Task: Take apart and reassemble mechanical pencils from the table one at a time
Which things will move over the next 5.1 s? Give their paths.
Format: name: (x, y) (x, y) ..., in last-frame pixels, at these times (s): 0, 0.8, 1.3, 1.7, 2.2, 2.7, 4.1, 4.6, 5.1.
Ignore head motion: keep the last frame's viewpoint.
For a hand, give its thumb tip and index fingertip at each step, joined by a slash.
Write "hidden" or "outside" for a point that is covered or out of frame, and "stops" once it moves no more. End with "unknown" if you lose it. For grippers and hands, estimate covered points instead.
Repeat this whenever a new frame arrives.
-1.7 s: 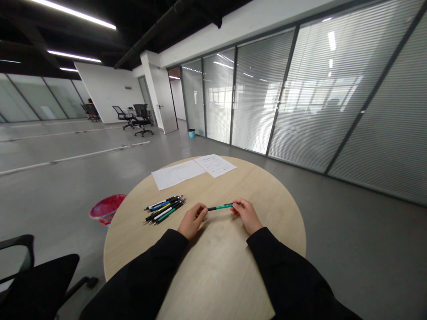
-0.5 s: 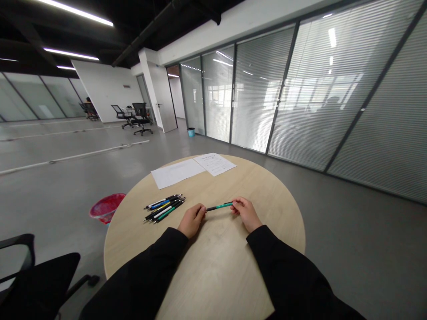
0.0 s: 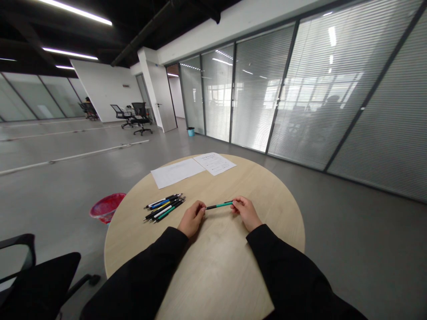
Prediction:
left hand: (206, 208)/(205, 212) (206, 209)/(206, 212) (206, 206)/(203, 217) (206, 207)/(205, 213) (206, 206)/(203, 215) (203, 203)/(201, 211) (204, 203)/(202, 209) (200, 202)/(197, 207) (203, 213)/(204, 213)

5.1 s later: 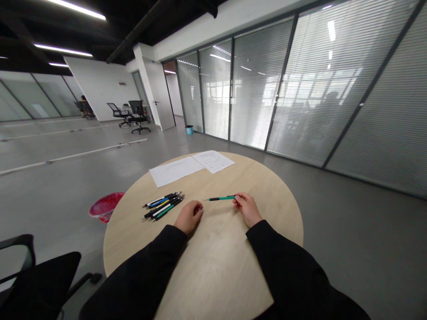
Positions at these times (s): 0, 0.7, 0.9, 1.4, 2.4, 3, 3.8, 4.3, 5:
green and black pencil barrel: (223, 198) (221, 200) (222, 201) (233, 194) (219, 204) stops
thin inner refill tube: hidden hidden hidden (205, 199) (209, 200) (210, 204) (213, 207) stops
left hand: (202, 211)/(203, 211) (204, 207)/(205, 205) (203, 205)/(204, 209) (196, 201)/(196, 206) (201, 203)/(201, 209) (204, 206)/(204, 210) (197, 204)/(197, 207) (197, 209)/(197, 210) (197, 208)/(196, 210)
right hand: (234, 195)/(234, 197) (233, 196)/(233, 197) (233, 197)/(233, 198) (243, 192)/(243, 193) (233, 208)/(226, 208) (229, 204)/(225, 200) (230, 206)/(229, 209) (226, 212)/(226, 215) (226, 213)/(227, 216)

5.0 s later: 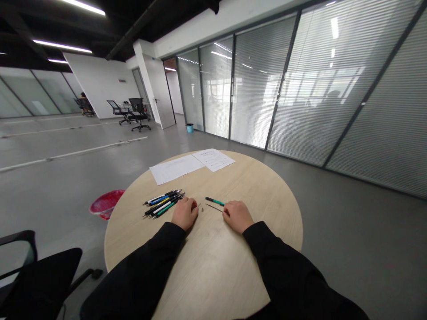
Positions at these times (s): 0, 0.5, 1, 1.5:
right hand: (225, 212)/(226, 215) (226, 209)/(227, 212) (232, 204)/(232, 208) (232, 203)/(232, 207)

